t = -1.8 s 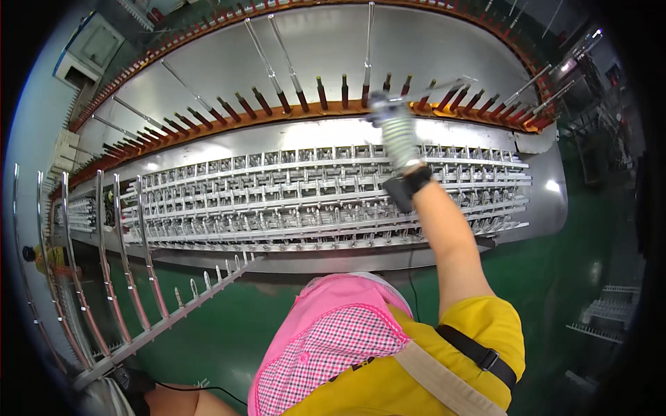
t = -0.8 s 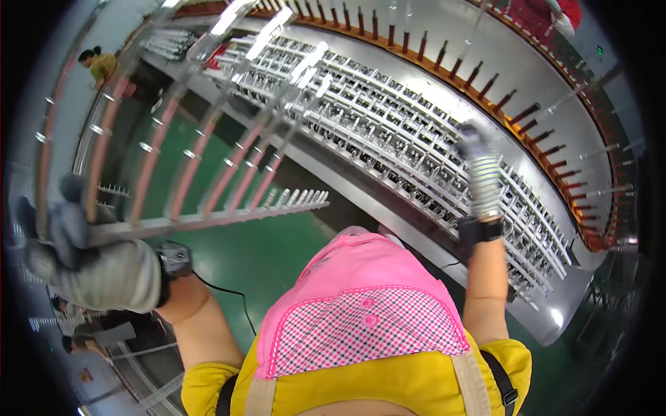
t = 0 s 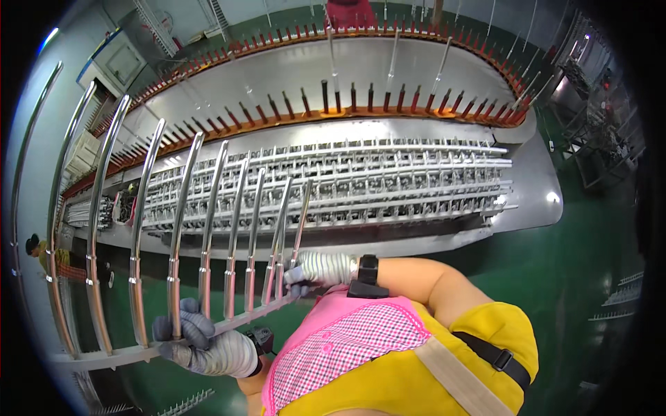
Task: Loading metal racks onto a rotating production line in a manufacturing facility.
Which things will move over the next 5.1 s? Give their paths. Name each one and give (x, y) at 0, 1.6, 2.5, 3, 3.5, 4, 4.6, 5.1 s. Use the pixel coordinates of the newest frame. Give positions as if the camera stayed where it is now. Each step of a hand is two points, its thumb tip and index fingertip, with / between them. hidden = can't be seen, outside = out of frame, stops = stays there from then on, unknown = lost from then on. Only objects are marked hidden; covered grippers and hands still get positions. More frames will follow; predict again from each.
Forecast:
long metal rack with pegs: (177, 345) (244, 290) (226, 301) (229, 291) (228, 300) (242, 284) (255, 286) (260, 281)
pair of shiny silver tubes: (291, 229) (510, 110) hidden hidden hidden hidden hidden hidden
pair of shiny silver tubes: hidden hidden (301, 222) (311, 202) (443, 124) (475, 73) (518, 112) (492, 83)
left hand: (158, 349)/(166, 319) (188, 305)/(187, 280) (205, 318)/(217, 283) (208, 301)/(226, 273) (211, 300)/(228, 279) (220, 294)/(227, 268) (219, 300)/(219, 271) (219, 288)/(219, 265)
right hand: (287, 275)/(287, 284) (482, 102)/(480, 102) (306, 246)/(295, 252) (291, 256)/(282, 261) (411, 133)/(406, 139) (458, 89)/(462, 91) (486, 109)/(483, 109) (468, 96)/(467, 101)

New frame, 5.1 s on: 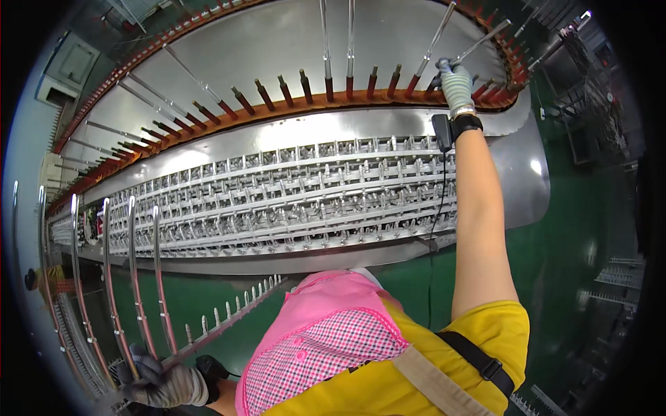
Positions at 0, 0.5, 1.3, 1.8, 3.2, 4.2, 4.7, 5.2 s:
long metal rack with pegs: (156, 368) (148, 380) (161, 375) (187, 354) (197, 360) (162, 334) (172, 376) (185, 362)
pair of shiny silver tubes: (158, 265) (165, 281) (232, 253) (311, 159) (437, 60) hidden hidden hidden
pair of shiny silver tubes: hidden hidden hidden hidden hidden (220, 277) (258, 247) (259, 244)
pair of shiny silver tubes: hidden hidden hidden hidden hidden hidden (222, 294) (225, 269)
pair of shiny silver tubes: hidden hidden hidden hidden hidden hidden (193, 293) (192, 266)
left hand: (126, 387)/(121, 362) (136, 391)/(131, 372) (161, 382)/(168, 351) (189, 364)/(182, 327) (185, 365)/(183, 343) (186, 358)/(160, 338) (157, 379)/(158, 353) (165, 366)/(169, 342)
right hand: (440, 61)/(439, 66) (401, 96)/(404, 95) (202, 287)/(197, 287) (266, 207)/(265, 205) (436, 76)/(440, 82) (216, 297)/(216, 307) (253, 285)/(255, 292) (258, 287)/(262, 293)

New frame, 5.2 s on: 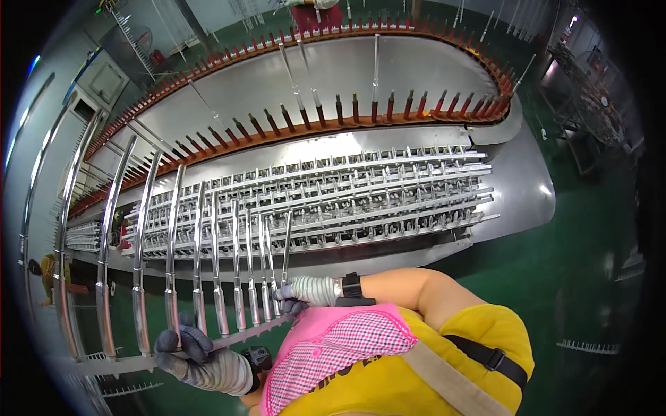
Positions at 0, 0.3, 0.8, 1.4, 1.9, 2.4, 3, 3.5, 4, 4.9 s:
long metal rack with pegs: (182, 356) (190, 363) (193, 355) (197, 351) (200, 355) (191, 353) (189, 355) (210, 360) stops
pair of shiny silver tubes: (279, 250) (363, 143) (387, 60) (425, 103) (416, 60) hidden hidden hidden hidden hidden
pair of shiny silver tubes: (243, 252) (263, 246) (260, 238) (266, 238) (264, 240) (235, 257) (268, 226) (344, 161) (381, 59) (430, 85)
pair of shiny silver tubes: (207, 244) (232, 246) (228, 240) (235, 238) (232, 241) (205, 253) (212, 243) (267, 243) (255, 241) (247, 240)
left hand: (156, 357)/(166, 328) (156, 373)/(170, 347) (163, 369)/(174, 345) (166, 359)/(175, 337) (168, 367)/(173, 341) (184, 359)/(189, 336) (177, 359)/(188, 331) (194, 367)/(202, 334) (183, 363)/(202, 340) (183, 359)/(207, 357)
right hand: (276, 295)/(280, 303) (335, 171)/(333, 177) (385, 83)/(388, 82) (397, 107)/(397, 101) (407, 86)/(412, 89) (298, 261)/(289, 251) (267, 275)/(264, 279) (317, 206)/(318, 204) (378, 85)/(381, 86) (421, 82)/(421, 87)

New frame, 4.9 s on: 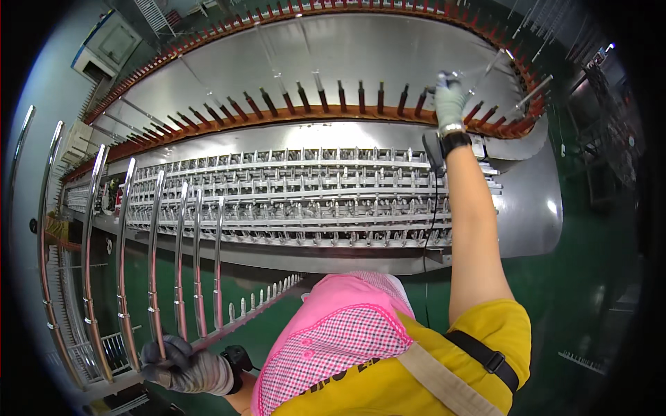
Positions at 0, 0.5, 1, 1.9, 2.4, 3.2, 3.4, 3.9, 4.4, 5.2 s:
long metal rack with pegs: (166, 362) (168, 370) (169, 365) (176, 338) (182, 336) (184, 342) (185, 343) (179, 342) (143, 325) (124, 334)
pair of shiny silver tubes: (447, 79) (402, 46) hidden hidden hidden hidden hidden hidden hidden hidden
pair of shiny silver tubes: (207, 248) (203, 259) (192, 270) (271, 207) (436, 81) (506, 108) (481, 62) hidden hidden hidden
pair of shiny silver tubes: hidden hidden hidden hidden hidden hidden hidden hidden (180, 259) (193, 269)
left hand: (143, 363)/(164, 363) (148, 374)/(162, 366) (158, 375)/(161, 351) (168, 338)/(183, 311) (166, 338)/(178, 312) (159, 347)/(171, 316) (161, 348)/(174, 317) (165, 344)/(174, 320) (173, 322)/(162, 300) (111, 330)/(108, 290)
right hand: (436, 74)/(436, 80) (383, 73)/(385, 80) (257, 272)/(247, 259) (246, 246)/(237, 249) (429, 81)/(433, 81) (462, 98)/(459, 98) (459, 83)/(458, 90) (338, 156)/(336, 145) (207, 295)/(208, 306) (206, 299)/(206, 307)

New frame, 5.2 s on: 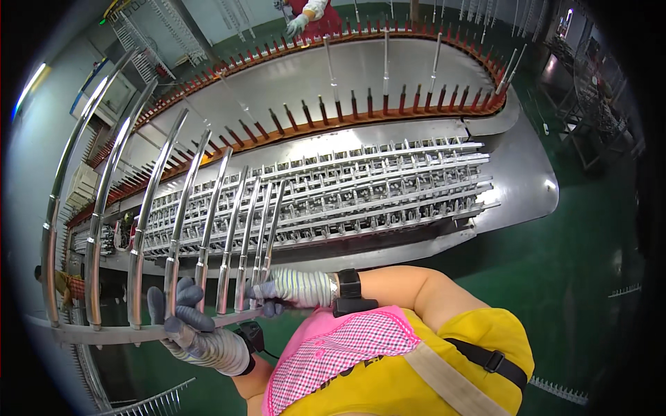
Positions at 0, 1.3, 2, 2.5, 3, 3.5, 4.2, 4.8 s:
long metal rack with pegs: (177, 330) (211, 333) (224, 319) (313, 250) (316, 249) (324, 267) (311, 274) (305, 271)
pair of shiny silver tubes: (268, 231) (434, 103) (447, 78) (470, 81) hidden hidden hidden hidden
pair of shiny silver tubes: (241, 224) (237, 239) (249, 230) (308, 209) (349, 183) (407, 145) (429, 83) (496, 121)
pair of shiny silver tubes: (200, 203) (196, 233) (209, 218) (322, 156) (340, 152) (330, 165) (293, 184) (285, 183)
left hand: (165, 323)/(153, 289) (186, 336)/(176, 316) (203, 331)/(200, 304) (316, 244)/(276, 224) (324, 237)/(287, 215) (327, 263)/(292, 240) (306, 270)/(272, 254) (297, 266)/(270, 249)
right hand: (252, 290)/(252, 301) (406, 122)/(404, 119) (434, 100)/(439, 102) (326, 253)/(302, 254) (337, 210)/(329, 228) (377, 155)/(369, 159) (424, 104)/(427, 104) (471, 117)/(469, 119)

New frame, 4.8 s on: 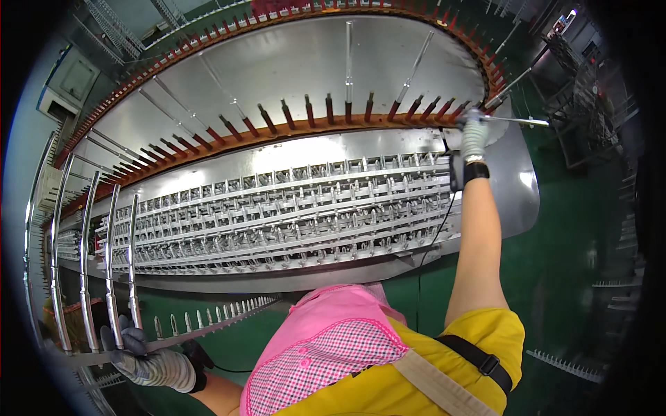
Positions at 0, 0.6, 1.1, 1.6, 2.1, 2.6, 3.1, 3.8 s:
long metal rack with pegs: (130, 352) (133, 352) (125, 355) (102, 308) (118, 310) (135, 311) (121, 341) (121, 333)
pair of shiny silver tubes: (510, 120) (478, 64) (449, 74) hidden hidden hidden hidden hidden
pair of shiny silver tubes: (122, 252) (121, 249) (115, 267) (124, 242) (147, 235) (179, 218) (460, 93) (368, 64)
left hand: (113, 352)/(102, 328) (111, 358)/(108, 331) (105, 357)/(101, 333) (97, 312)/(105, 285) (112, 312)/(116, 285) (126, 314)/(132, 283) (109, 341)/(107, 313) (105, 335)/(104, 308)
right hand: (471, 108)/(467, 110) (455, 87)/(458, 94) (426, 103)/(432, 105) (137, 288)/(137, 280) (138, 274)/(137, 285) (145, 270)/(144, 281) (415, 91)/(414, 95) (367, 94)/(374, 88)

